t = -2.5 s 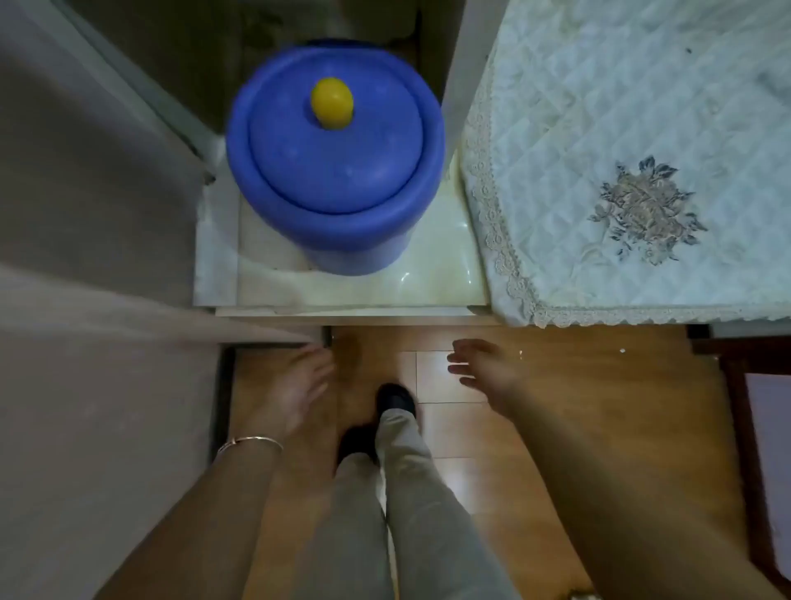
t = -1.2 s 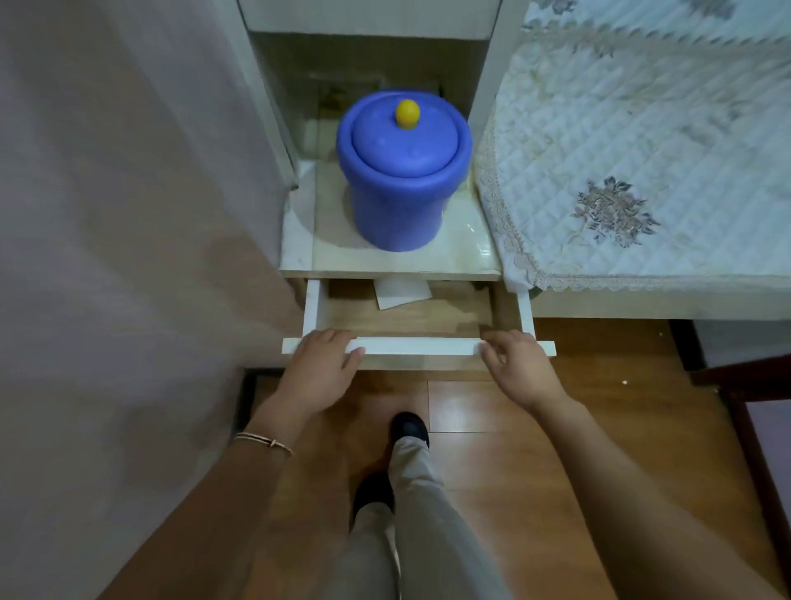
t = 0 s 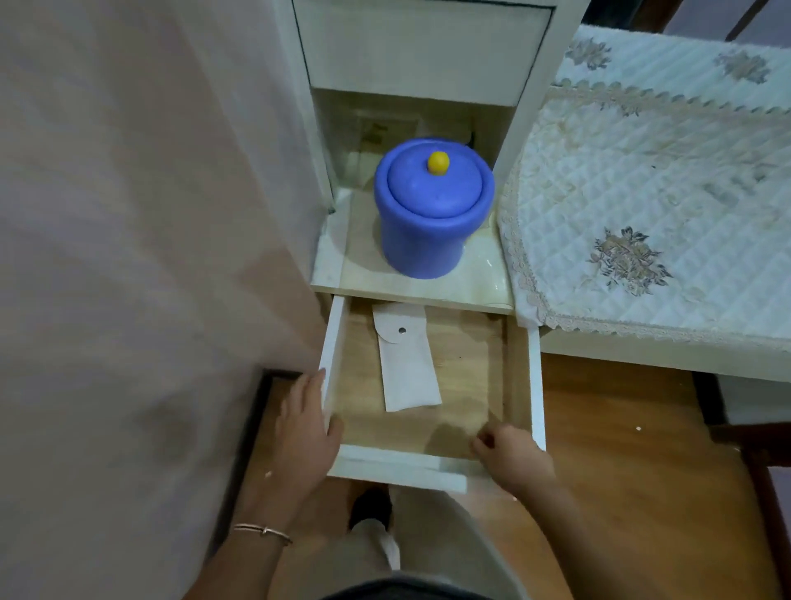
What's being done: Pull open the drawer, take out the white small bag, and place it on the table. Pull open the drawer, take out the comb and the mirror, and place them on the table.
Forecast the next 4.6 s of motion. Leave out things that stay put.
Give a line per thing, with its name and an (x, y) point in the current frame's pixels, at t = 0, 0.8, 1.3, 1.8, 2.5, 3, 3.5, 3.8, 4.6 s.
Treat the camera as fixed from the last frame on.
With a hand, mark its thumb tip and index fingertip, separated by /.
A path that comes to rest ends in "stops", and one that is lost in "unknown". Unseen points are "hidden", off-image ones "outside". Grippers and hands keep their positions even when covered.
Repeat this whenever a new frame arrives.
small white wooden drawer: (414, 470) (424, 474) (424, 474) (424, 474) (424, 474) (419, 472) (419, 450) (427, 363) (432, 315)
small white snap pouch: (407, 356) (399, 355) (469, 377) (569, 229) (583, 232) (589, 239) stops
left hand: (335, 416)/(323, 372) (338, 404)/(321, 365) (346, 374)/(326, 334) (352, 364)/(330, 334) (359, 372)/(340, 342) (352, 440)/(363, 423) (358, 457)/(367, 436) (356, 380)/(366, 334) (366, 331)/(371, 305)
right hand: (472, 434)/(479, 454) (396, 373)/(421, 365) (483, 389)/(491, 379) (564, 237)/(605, 226) (558, 256)/(568, 226) (476, 460)/(477, 448) (473, 460)/(486, 449) (474, 400)/(493, 334) (512, 347)/(508, 307)

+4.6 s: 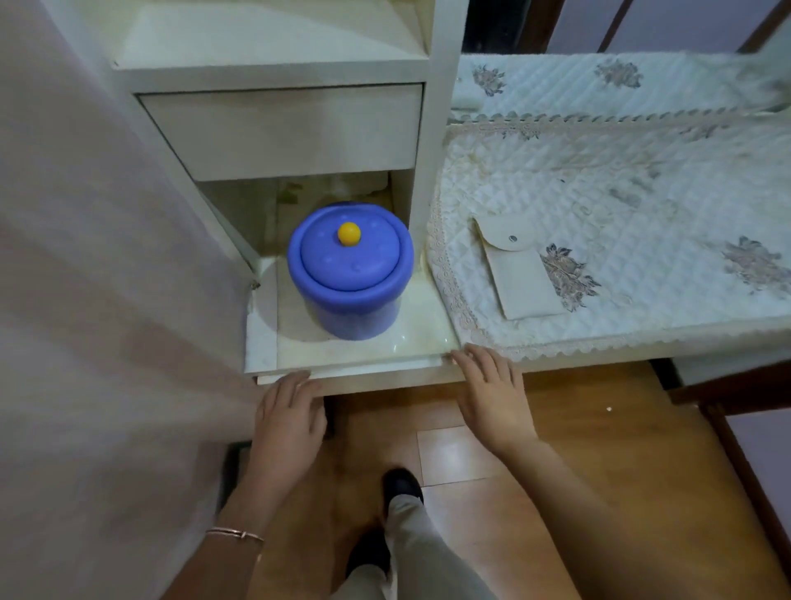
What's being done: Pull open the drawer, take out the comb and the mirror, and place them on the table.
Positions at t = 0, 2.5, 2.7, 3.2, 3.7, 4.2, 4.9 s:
small white wooden drawer: (383, 375) (345, 384) stops
wide white wooden drawer: (661, 350) (661, 350) (661, 350) (661, 350) (659, 381) (706, 386) (753, 528)
left hand: (315, 412)/(316, 382) (648, 510)/(640, 510) (648, 504)/(647, 503) (577, 383)/(565, 378) (604, 410)/(607, 402) (634, 394)/(609, 380) (654, 485)/(651, 516)
right hand: (468, 393)/(456, 352) outside outside (677, 368)/(678, 365) (706, 398)/(695, 397) (746, 370)/(733, 363) outside

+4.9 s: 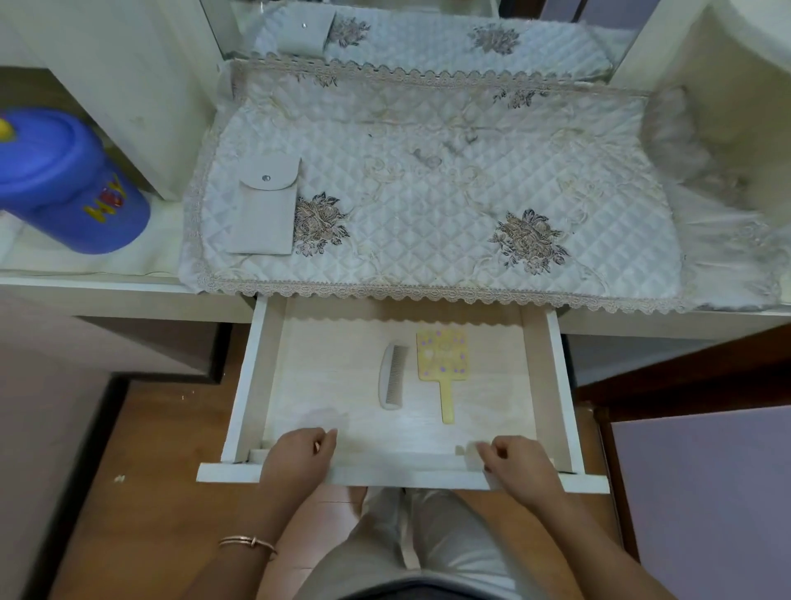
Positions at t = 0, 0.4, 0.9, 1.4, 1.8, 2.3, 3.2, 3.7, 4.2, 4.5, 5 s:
wide white wooden drawer: (403, 478) (404, 508) (402, 516) (402, 516) (402, 516) (402, 516) (402, 509) (403, 405) (408, 326) (408, 325) (407, 318)
white comb: (392, 375) (392, 375) (397, 373) (389, 350) (351, 223) (356, 211) (352, 218) stops
yellow hand mirror: (442, 362) (442, 362) (442, 368) (434, 354) (418, 216) (416, 204) stops
left hand: (333, 427)/(326, 456) (341, 444)/(333, 475) (400, 409)/(372, 394) (384, 388)/(386, 380) (355, 242)/(346, 235) (346, 229)/(339, 213) (354, 510)/(351, 485) (354, 403)/(349, 380) (360, 320)/(353, 274) (359, 314)/(353, 272) (362, 417)/(365, 404)
right hand: (478, 442)/(500, 472) (469, 460)/(497, 489) (444, 416)/(452, 415) (438, 407)/(451, 413) (411, 253)/(420, 256) (426, 232)/(430, 225) (467, 513)/(469, 491) (464, 406)/(468, 374) (469, 312)/(467, 276) (471, 320)/(466, 279) (504, 466)/(515, 444)

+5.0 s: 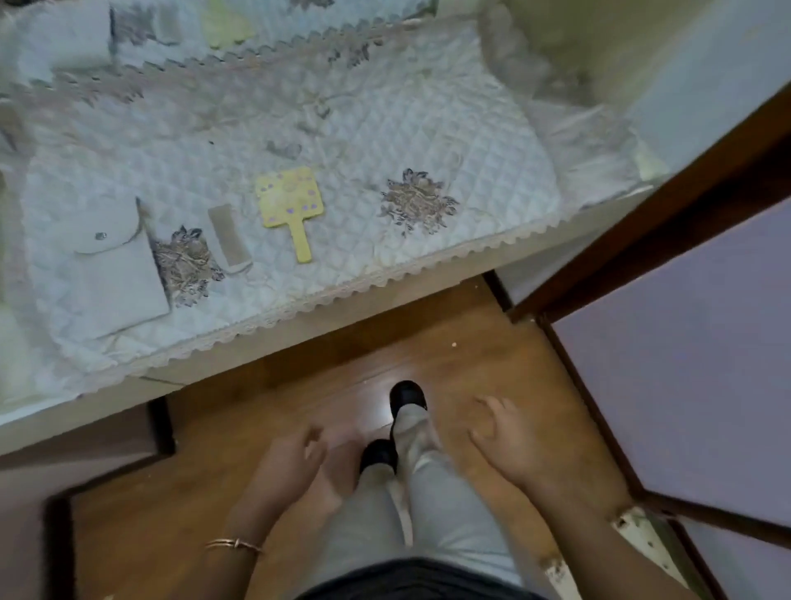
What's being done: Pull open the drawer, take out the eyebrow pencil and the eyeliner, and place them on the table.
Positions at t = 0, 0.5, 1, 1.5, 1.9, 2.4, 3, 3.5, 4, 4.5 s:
small white wooden drawer: (569, 231) (569, 231) (569, 231) (569, 231) (569, 231) (569, 231) (578, 228) (642, 248) (647, 277) (691, 323)
left hand: (323, 441)/(322, 425) (419, 483)/(426, 494) (555, 471)/(561, 481) (540, 381)/(551, 384) (549, 384)/(552, 389) (563, 329)/(572, 328) (509, 276)/(516, 266) (571, 304)/(574, 288) (578, 293)/(565, 299) (599, 334)/(598, 355)
right hand: (470, 424)/(474, 399) (624, 567)/(623, 554) (766, 483)/(752, 472) (714, 395)/(703, 396) (702, 326)/(697, 325) (630, 273)/(623, 277) (574, 246)/(573, 244) (642, 271)/(634, 265) (653, 265)/(642, 262) (679, 307)/(695, 315)

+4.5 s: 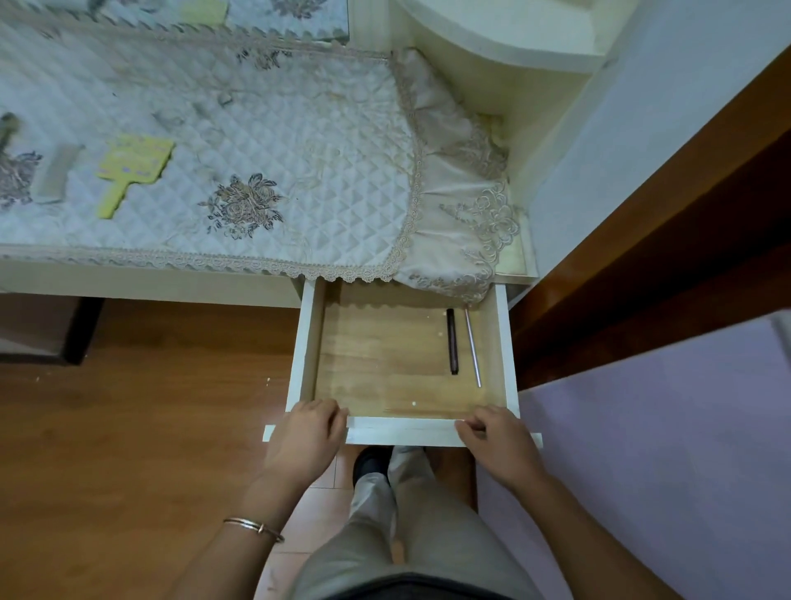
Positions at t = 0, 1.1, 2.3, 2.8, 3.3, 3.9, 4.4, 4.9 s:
small white wooden drawer: (402, 433) (366, 320) (366, 320) (366, 320) (393, 421) (400, 385) (405, 279) (405, 268)
black eyeliner pen: (452, 341) (426, 328) (254, 176) stops
thin silver eyebrow pencil: (473, 348) (472, 291) (322, 181) stops
left hand: (342, 406)/(331, 428) (427, 343)/(423, 322) (258, 177)/(254, 182) (251, 190)/(246, 185) (325, 397)/(337, 387) (335, 390)/(336, 379) (340, 308)/(338, 265) (327, 289)/(334, 255)
right hand: (459, 420)/(471, 437) (469, 353)/(462, 338) (321, 182)/(325, 163) (331, 182)/(331, 170) (447, 398)/(454, 380) (456, 399)/(460, 382) (453, 321)/(461, 271) (456, 297)/(459, 263)

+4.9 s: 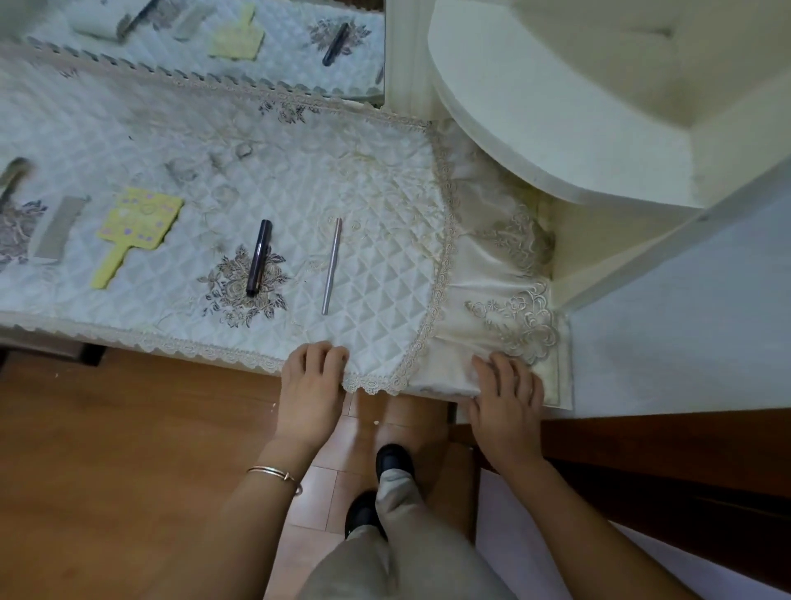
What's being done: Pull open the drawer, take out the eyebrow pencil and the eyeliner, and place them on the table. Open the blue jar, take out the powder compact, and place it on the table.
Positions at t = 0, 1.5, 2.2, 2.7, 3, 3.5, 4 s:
left hand: (327, 390)/(337, 357) outside outside unknown
right hand: (472, 412)/(481, 372) (63, 574)/(94, 552) outside outside outside outside outside

